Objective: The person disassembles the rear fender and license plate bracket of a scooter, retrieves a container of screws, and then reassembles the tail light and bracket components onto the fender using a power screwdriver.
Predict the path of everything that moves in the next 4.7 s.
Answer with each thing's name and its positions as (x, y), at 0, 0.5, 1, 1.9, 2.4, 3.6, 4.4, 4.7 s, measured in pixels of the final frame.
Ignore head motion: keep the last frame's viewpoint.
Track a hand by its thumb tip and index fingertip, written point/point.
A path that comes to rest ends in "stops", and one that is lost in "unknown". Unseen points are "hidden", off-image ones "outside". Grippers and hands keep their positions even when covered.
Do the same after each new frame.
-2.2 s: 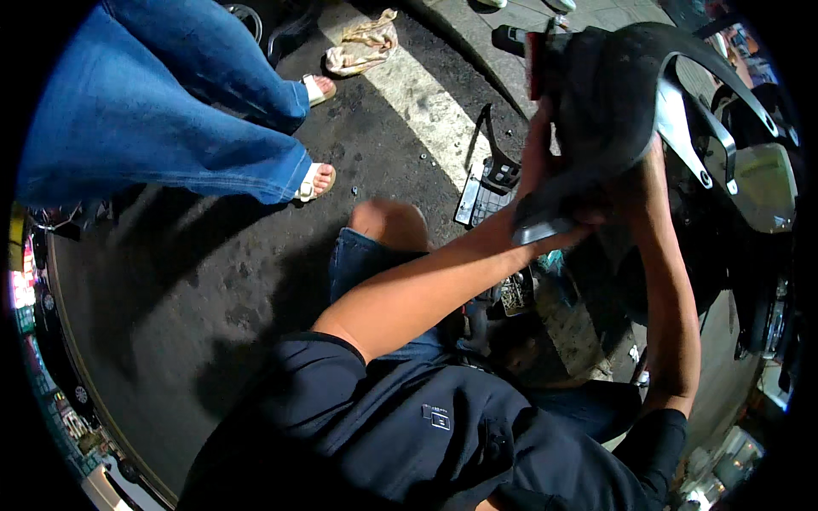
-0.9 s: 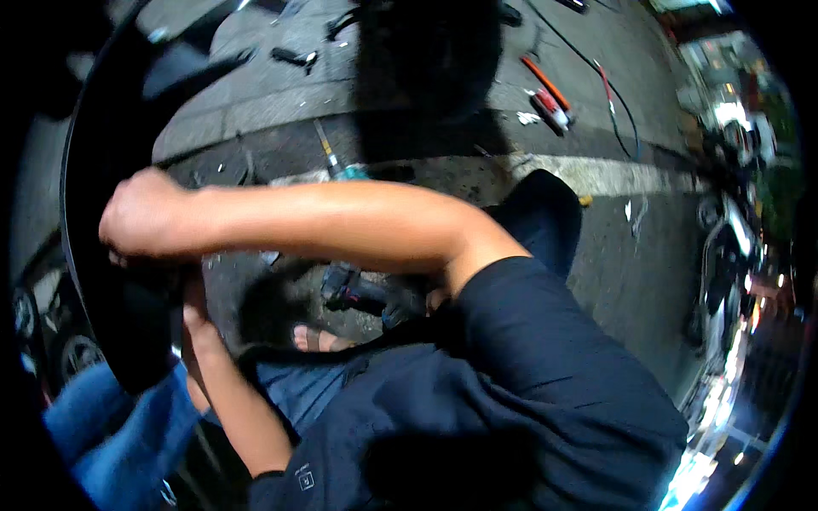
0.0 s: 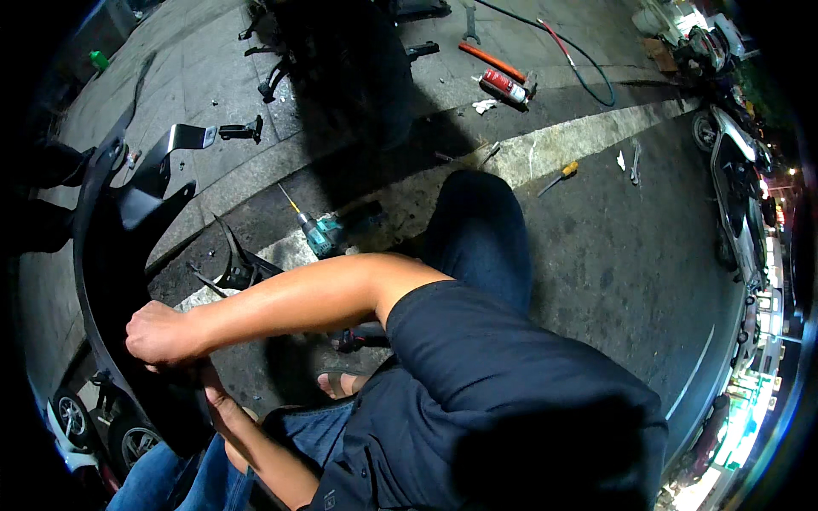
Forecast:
black rear fender with red reflector: (118, 268) (113, 281) (113, 299) (116, 332) (146, 293) (247, 323) (267, 297) (251, 308)
left hand: (179, 395)/(180, 381) (174, 403)/(175, 384) (178, 412)/(176, 388) (158, 387)/(155, 369) (172, 361)/(176, 357) (219, 352)/(215, 342) (229, 317)/(233, 302) (210, 333)/(213, 315)
right hand: (156, 364)/(153, 350) (151, 377)/(148, 363) (157, 381)/(154, 369) (168, 376)/(152, 364) (493, 141)/(494, 136) (481, 124)/(480, 114) (478, 113)/(481, 112) (468, 123)/(470, 119)

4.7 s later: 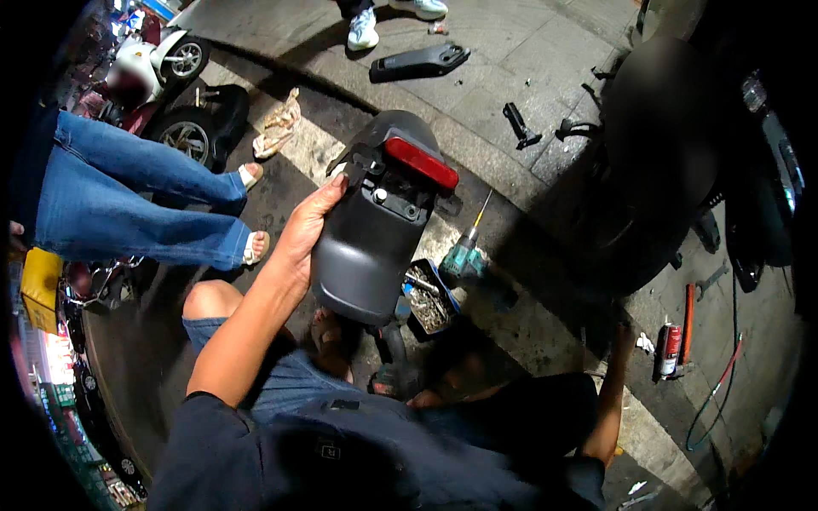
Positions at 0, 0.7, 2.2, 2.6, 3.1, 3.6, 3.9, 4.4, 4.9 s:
black rear fender with red reflector: (381, 215) (321, 126) (261, 130) (254, 127) (256, 112) (278, 126) (278, 110) (252, 96) (236, 132)
small metal bolt: hidden hidden (269, 112) (253, 111) (273, 81) (282, 102) hidden hidden hidden
left hand: (338, 182)/(356, 177) (266, 100)/(284, 99) (233, 118)/(245, 110) (226, 113)/(244, 106) (220, 99)/(233, 90) (249, 117)/(273, 118) (234, 146)/(246, 122) (218, 118)/(242, 122) (225, 133)/(223, 134)
right hand: (618, 322)/(622, 321) (530, 270)/(535, 256) (271, 120)/(276, 105) (261, 117)/(260, 103) (291, 108)/(301, 100) (275, 125)/(283, 118) (262, 133)/(282, 119) (228, 154)/(236, 132) (235, 157)/(242, 140)

